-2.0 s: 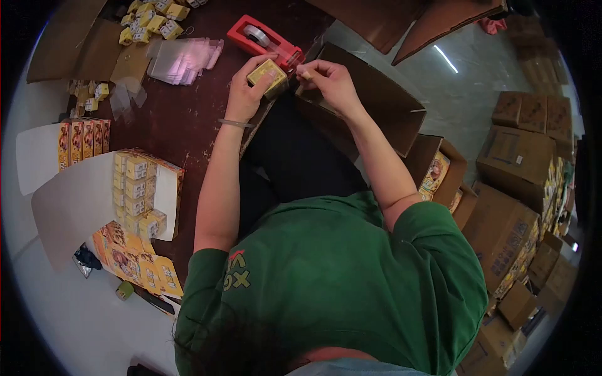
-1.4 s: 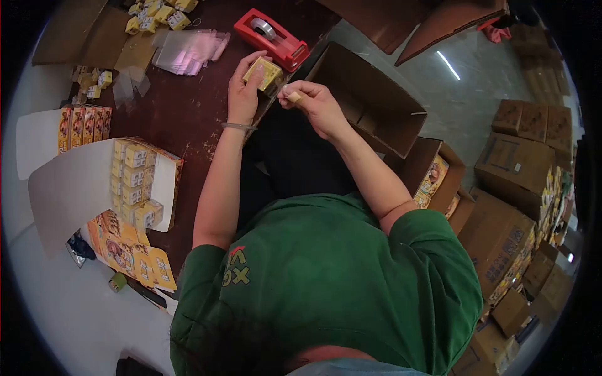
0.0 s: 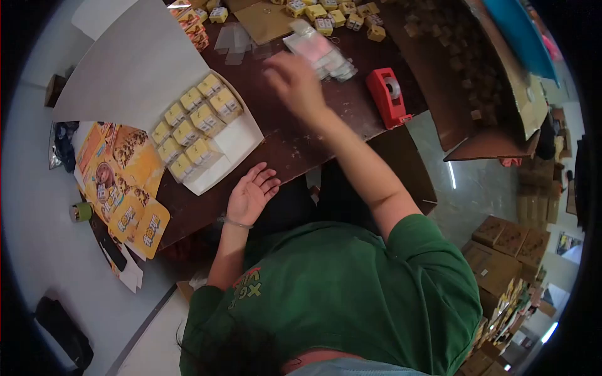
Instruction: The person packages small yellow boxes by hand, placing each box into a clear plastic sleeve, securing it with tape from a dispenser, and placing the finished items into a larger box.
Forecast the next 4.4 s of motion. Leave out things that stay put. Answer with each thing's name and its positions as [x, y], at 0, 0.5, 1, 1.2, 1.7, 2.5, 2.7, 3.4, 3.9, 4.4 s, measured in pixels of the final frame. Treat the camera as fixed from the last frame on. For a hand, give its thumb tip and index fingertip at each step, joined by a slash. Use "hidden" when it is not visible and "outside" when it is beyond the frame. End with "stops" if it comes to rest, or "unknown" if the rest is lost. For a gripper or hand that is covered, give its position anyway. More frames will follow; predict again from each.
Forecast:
clear plastic sleeve: hidden [294, 86] [328, 175] [331, 172] [325, 204] [327, 198] [328, 188] [312, 132] [330, 137] [323, 185]
yellow and white cube keychain: hidden hidden hidden hidden hidden hidden hidden [373, 25] [349, 60] [333, 156]
left hand: [250, 173]/[266, 164] [283, 125]/[294, 111] [325, 168]/[343, 150] [330, 178]/[336, 163] [318, 189]/[328, 185] [330, 207]/[321, 171] [330, 192]/[320, 159] [294, 112]/[304, 116] [316, 101]/[332, 102] [330, 152]/[335, 156]
right hand: [271, 77]/[276, 63] [320, 84]/[321, 90] [343, 150]/[339, 145] [340, 172]/[337, 159] [331, 180]/[324, 173] [337, 202]/[328, 192] [335, 191]/[331, 169] [370, 24]/[377, 20] [360, 63]/[359, 44] [347, 165]/[331, 137]

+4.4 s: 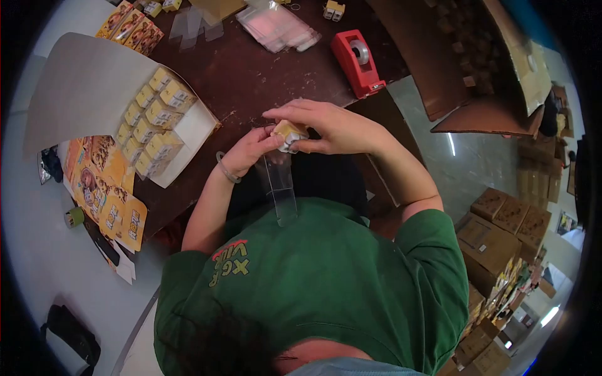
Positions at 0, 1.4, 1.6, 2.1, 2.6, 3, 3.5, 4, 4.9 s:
clear plastic sleeve: [277, 169] [284, 118] [308, 126] [288, 164] [289, 175] [293, 181] [269, 191] [270, 129] [265, 126]
yellow and white cube keychain: [290, 135] [297, 57] stops
small yellow printed box: hidden [406, 27] [342, 55] [297, 118] [301, 137] [311, 144] [297, 147] [331, 142] [282, 123]
left hand: [279, 133]/[291, 135] [280, 81]/[301, 84] [293, 78]/[309, 72] [268, 113]/[296, 113] [281, 133]/[297, 121] [282, 131]/[308, 127] [264, 125]/[314, 147] [234, 107]/[264, 105] [215, 120]/[241, 112]
right hand: [295, 147]/[273, 118] [419, 28]/[413, 23] [364, 51]/[344, 48] [311, 124]/[309, 87] [302, 146]/[285, 107] [302, 164]/[291, 114] [325, 151]/[288, 113] [349, 154]/[318, 108] [289, 138]/[293, 113]

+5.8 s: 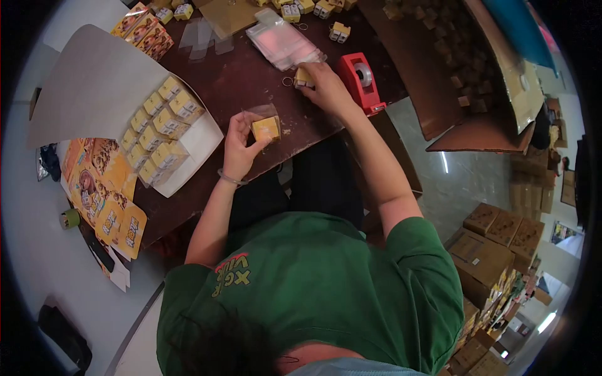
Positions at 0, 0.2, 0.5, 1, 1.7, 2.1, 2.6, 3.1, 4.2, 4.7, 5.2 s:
clear plastic sleeve: [263, 124] [266, 128] [266, 128] [263, 134] [271, 135] [265, 133] [270, 142] [270, 143] [353, 108] [353, 112] [335, 132]
yellow and white cube keychain: [304, 78] [301, 95] [302, 112] [270, 131] [269, 134] [265, 133] [269, 142] [269, 143] [352, 105] [355, 111] [327, 134]
small yellow printed box: [265, 129] [267, 130] [266, 130] hidden hidden hidden hidden hidden [355, 115] [350, 122] [345, 130]
left hand: [269, 139]/[255, 115] [271, 144]/[253, 119] [272, 143]/[256, 119] [271, 144]/[259, 120] [265, 126]/[271, 112] [264, 128]/[268, 114] [276, 157]/[269, 124] [278, 152]/[270, 122] [360, 108]/[361, 95] [354, 105]/[358, 94] [316, 105]/[328, 103]
right hand: [301, 89]/[301, 67] [300, 100]/[302, 86] [301, 125]/[312, 99] [272, 133]/[263, 105] [284, 122]/[282, 109] [267, 133]/[262, 117] [266, 134]/[266, 129] [263, 131]/[273, 120] [388, 108]/[387, 107] [363, 122]/[365, 114] [360, 130]/[357, 128]

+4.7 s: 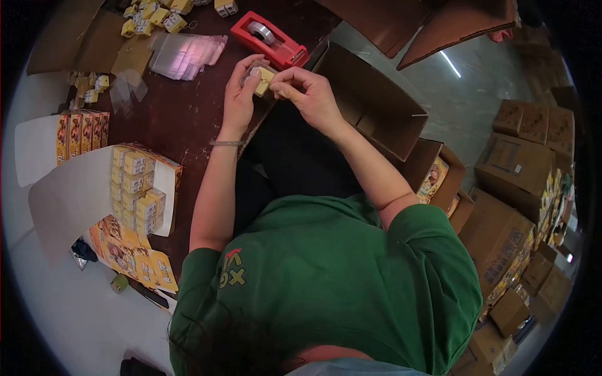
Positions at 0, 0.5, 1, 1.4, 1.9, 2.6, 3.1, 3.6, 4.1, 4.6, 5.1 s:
clear plastic sleeve: [262, 81] [253, 114] [260, 140] [269, 150] [251, 86] [269, 74] [271, 72] [246, 109] [146, 191] stops
yellow and white cube keychain: [262, 80] [243, 123] [261, 141] [270, 144] hidden hidden hidden [257, 113] [143, 193] stops
small yellow printed box: [267, 93] [263, 106] [267, 139] [271, 162] [248, 88] [267, 71] [270, 72] [230, 112] hidden hidden hidden
clear plastic sleeve: hidden hidden hidden hidden hidden hidden hidden hidden hidden [167, 47] [198, 160]
left hand: [260, 73]/[262, 57] [215, 103]/[227, 92] [276, 135]/[268, 114] [254, 144]/[245, 122] [248, 86]/[242, 59] [272, 70]/[274, 54] [267, 67]/[272, 52] [216, 106]/[230, 93] [175, 209]/[172, 205] [202, 176]/[198, 169] [208, 182]/[212, 132]
right hand: [276, 86]/[277, 75] [278, 97]/[278, 94] [259, 88]/[259, 85] [279, 138]/[259, 120] [254, 109]/[237, 75] [302, 64]/[299, 65] [278, 81]/[280, 69] [252, 136]/[239, 107] [153, 196]/[135, 194] [171, 39]/[180, 28] [204, 144]/[190, 128]

